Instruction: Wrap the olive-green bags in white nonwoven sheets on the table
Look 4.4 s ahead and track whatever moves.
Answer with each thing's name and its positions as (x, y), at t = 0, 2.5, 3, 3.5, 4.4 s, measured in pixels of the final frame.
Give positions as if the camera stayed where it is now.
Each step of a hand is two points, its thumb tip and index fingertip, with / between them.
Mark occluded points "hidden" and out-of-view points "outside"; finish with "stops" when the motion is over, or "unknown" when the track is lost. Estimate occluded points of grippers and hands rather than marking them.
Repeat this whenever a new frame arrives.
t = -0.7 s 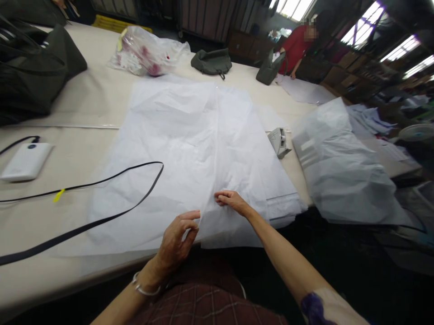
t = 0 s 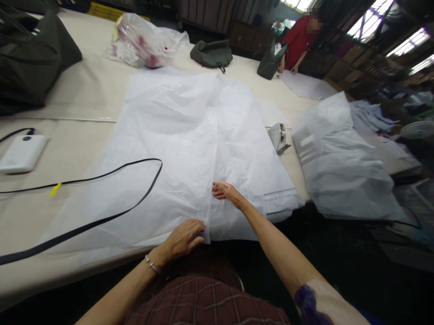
left hand: (203, 240)/(205, 234) (193, 225)/(203, 218) unknown
right hand: (215, 184)/(213, 187) (212, 140)/(207, 146) (217, 129)/(221, 124) (202, 149)/(206, 138) (209, 215)/(205, 199)

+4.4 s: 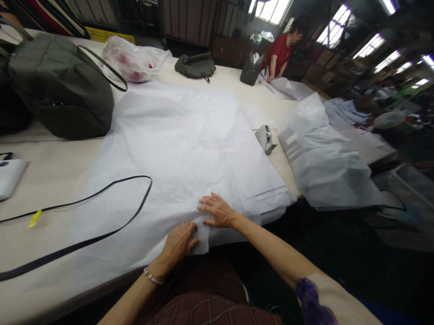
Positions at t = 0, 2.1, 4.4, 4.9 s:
white nonwoven sheet: (231, 158) hidden (245, 161) (245, 161)
left hand: (195, 239)/(196, 232) (206, 242)/(198, 226) unknown

